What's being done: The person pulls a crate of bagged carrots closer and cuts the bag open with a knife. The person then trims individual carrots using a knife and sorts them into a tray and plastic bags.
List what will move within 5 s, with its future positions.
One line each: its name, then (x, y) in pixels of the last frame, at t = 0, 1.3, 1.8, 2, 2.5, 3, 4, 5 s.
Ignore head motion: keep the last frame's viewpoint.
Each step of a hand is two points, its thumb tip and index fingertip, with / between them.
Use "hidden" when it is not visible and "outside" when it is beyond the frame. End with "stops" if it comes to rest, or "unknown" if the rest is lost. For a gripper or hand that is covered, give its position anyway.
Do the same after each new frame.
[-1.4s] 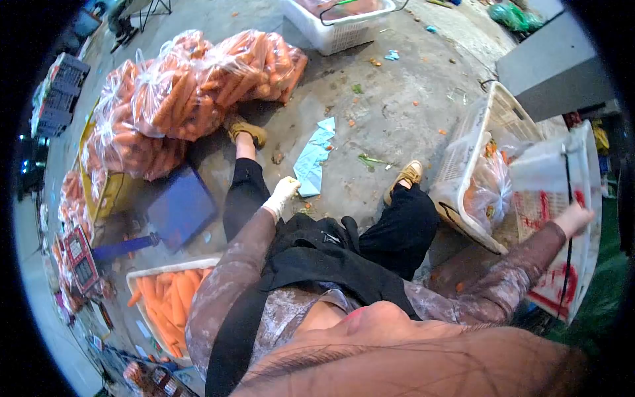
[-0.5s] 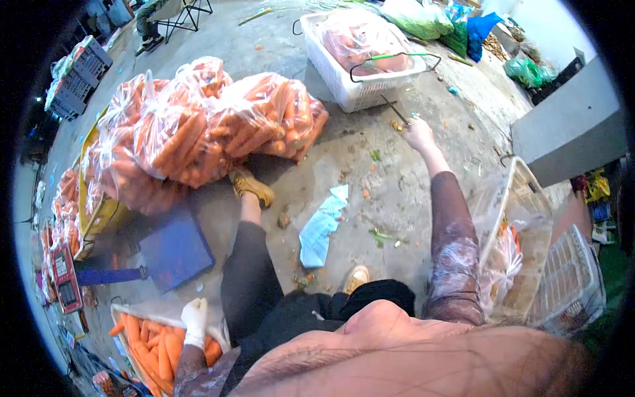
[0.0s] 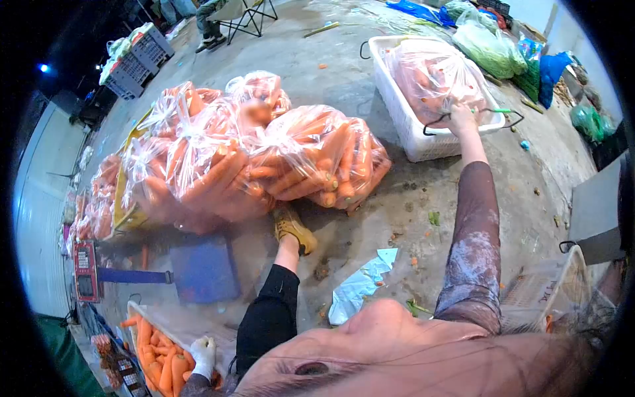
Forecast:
white crate with green handle: (435, 99) (442, 246) (442, 246) (442, 246) (442, 246) (441, 251) (444, 286) (443, 272)
small knife: (443, 117) hidden hidden hidden hidden hidden (496, 355) (479, 359)
left hand: (213, 340)/(211, 346) (213, 340)/(214, 339) (208, 346)/(212, 343) (210, 345)/(212, 341) (212, 338)/(214, 335) (215, 341)/(216, 339) (315, 369)/(317, 359) (410, 367)/(407, 357)
right hand: (450, 119)/(450, 108) (399, 345)/(407, 341) (403, 348)/(411, 346) (408, 349)/(415, 347) (422, 337)/(427, 338) (444, 347)/(445, 343) (478, 361)/(480, 360) (464, 360)/(467, 358)

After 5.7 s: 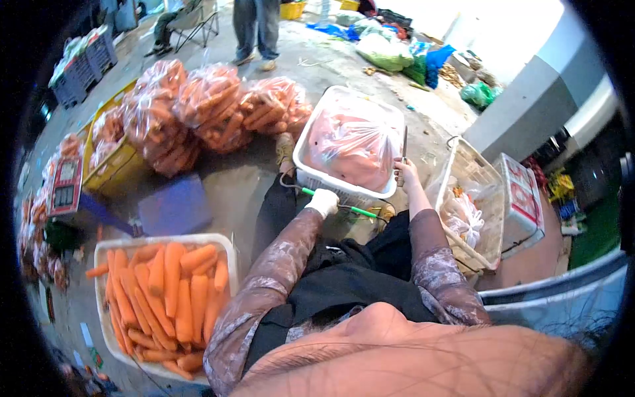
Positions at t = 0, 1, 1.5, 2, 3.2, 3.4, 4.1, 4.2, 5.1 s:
white crate with green handle: (352, 147) (353, 150) (340, 162) (341, 164) stops
clear plastic bag of carrots: (353, 144) (353, 144) (353, 144) (339, 170) (336, 171) (334, 173) (337, 179) (335, 178) (342, 175)
small knife: (404, 149) (354, 192) (319, 207) (352, 191) (362, 169) (374, 147) (361, 124) (352, 121) (385, 133)
left hand: (333, 209)/(333, 206) (336, 216)/(334, 214) (312, 219)/(306, 218) (342, 167)/(339, 155) (340, 158)/(342, 159) (337, 160)/(337, 167) (345, 139)/(343, 140) (334, 127)/(337, 130) (316, 127)/(303, 107)
right hand: (395, 162)/(395, 161) (353, 207)/(357, 213) (320, 223)/(324, 226) (345, 202)/(346, 207) (357, 154)/(359, 157) (369, 137)/(373, 141) (361, 142)/(373, 135) (357, 137)/(365, 131) (399, 154)/(397, 156)

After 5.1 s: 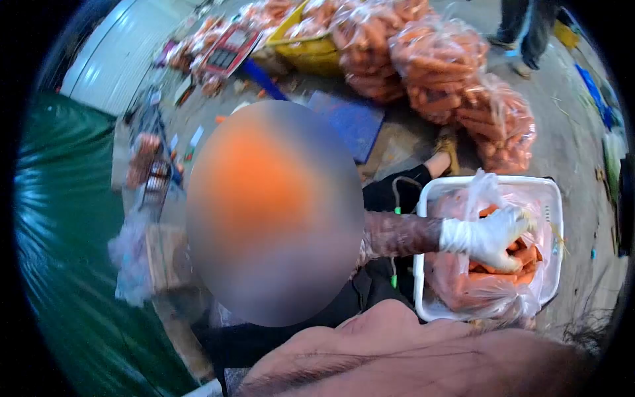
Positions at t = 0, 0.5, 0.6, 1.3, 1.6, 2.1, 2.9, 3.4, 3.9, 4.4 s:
clear plastic bag of carrots: (486, 253) (494, 253) (492, 257) (492, 255) (492, 257) (492, 266) (499, 268) stops
small knife: (544, 279) (544, 303) (544, 306) (524, 336) (519, 336) (545, 338) (511, 315) (529, 319) (497, 294) (500, 289)
carrot: hidden hidden hidden hidden hidden (475, 256) (493, 256) (488, 295) (481, 280) (471, 274)
left hand: (490, 221)/(504, 184) (505, 276)/(525, 253) (518, 266)/(534, 246) (507, 277)/(514, 273) (461, 245)/(456, 234) (473, 260)/(486, 236) (495, 246)/(510, 241) (461, 300)/(491, 269) (475, 295)/(486, 279) (473, 286)/(473, 277)
right hand: (535, 298)/(532, 296) (531, 303)/(527, 305) (529, 307)/(525, 309) (510, 338)/(507, 341) (502, 344)/(500, 347) (529, 331)/(527, 336) (510, 306)/(507, 305) (508, 322)/(515, 304) (489, 296)/(489, 300) (500, 301)/(502, 298)

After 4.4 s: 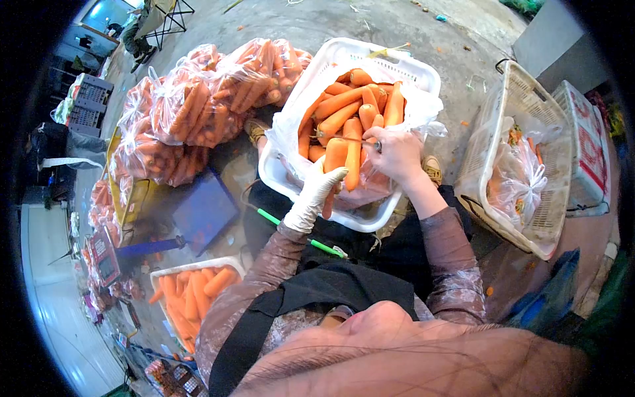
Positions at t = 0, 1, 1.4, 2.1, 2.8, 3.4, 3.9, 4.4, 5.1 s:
small knife: (357, 141) (383, 120) (368, 121) (338, 161) (360, 124) (326, 170) (343, 153) (325, 178) (352, 123)
carrot: (334, 167) (345, 150) (315, 171) (312, 162) (307, 168) (304, 153) (310, 155) (294, 152) (267, 192)
carrot: (352, 151) (356, 151) (314, 146) (334, 166) (328, 167) (303, 169) (314, 173) (301, 168) (276, 160)
left hand: (345, 169)/(342, 165) (361, 159)/(354, 152) (325, 167)/(331, 143) (321, 185)/(343, 162) (312, 188)/(344, 172) (295, 154)/(313, 147) (298, 156)/(317, 150) (282, 154)/(301, 146) (288, 190)/(264, 165)
right hand: (371, 143)/(371, 140) (390, 134)/(396, 139) (372, 135)/(378, 140) (360, 160)/(366, 159) (348, 144)/(357, 156) (343, 164)/(351, 162) (353, 144)/(358, 145) (335, 168)/(342, 166) (348, 140)/(356, 152)

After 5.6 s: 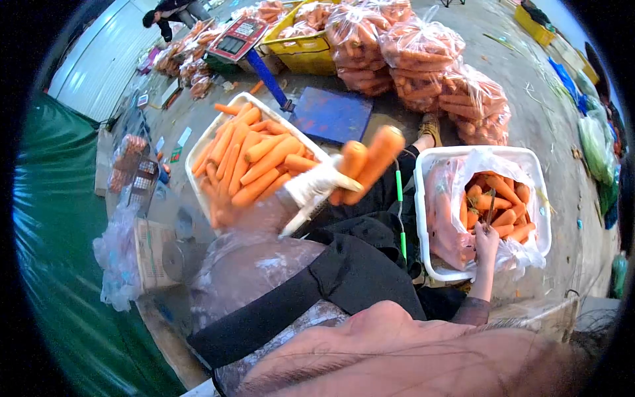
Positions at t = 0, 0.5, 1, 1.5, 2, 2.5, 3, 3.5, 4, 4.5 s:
small knife: (490, 210) (494, 227) (507, 225) (535, 241) (545, 256) (544, 250) (505, 226) (509, 226) (520, 226) (526, 239)
carrot: (375, 162) (192, 123) (204, 144) hidden hidden hidden hidden hidden hidden hidden
pair of carrots: hidden hidden hidden hidden (498, 185) (503, 187) (502, 183) (481, 205) (491, 218) (482, 216)
left hand: (343, 159)/(359, 158) (189, 140)/(186, 133) (210, 164)/(191, 152) (406, 126)/(414, 122) (501, 209)/(509, 187) (512, 187)/(512, 194) (507, 194)/(513, 173) (483, 206)/(494, 188) (472, 189)/(489, 207) (477, 215)/(484, 219)
right hand: (478, 223)/(475, 231) (482, 232)/(481, 240) (493, 229)/(492, 239) (526, 232)/(519, 237) (537, 244)/(531, 249) (536, 237)/(529, 242) (503, 220)/(496, 213) (498, 219)/(500, 209) (504, 227)/(510, 216) (519, 227)/(524, 227)

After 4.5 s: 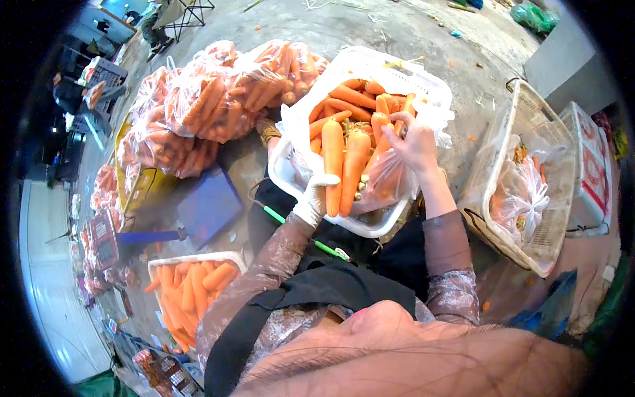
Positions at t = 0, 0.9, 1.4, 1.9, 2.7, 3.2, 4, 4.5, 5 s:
small knife: (402, 129) (375, 146) (370, 156) (398, 132) (330, 194) (399, 129) (392, 128) (403, 120) (413, 122)
pair of carrots: (343, 167) (333, 156) (342, 165) (323, 172) (316, 174) (293, 182) (144, 312) (167, 319) hidden
left hand: (333, 176)/(352, 161) (334, 198)/(341, 171) (342, 196)/(339, 162) (320, 203)/(345, 170) (301, 165)/(317, 158) (290, 186)/(309, 165) (157, 318)/(146, 320) (158, 302)/(155, 302) (204, 204)/(207, 189)
right hand: (382, 131)/(390, 121) (392, 148)/(394, 145) (385, 154)/(383, 150) (414, 154)/(415, 152) (352, 174)/(355, 173) (399, 137)/(405, 136) (392, 149)/(401, 144) (403, 144)/(411, 145) (395, 141)/(398, 145)

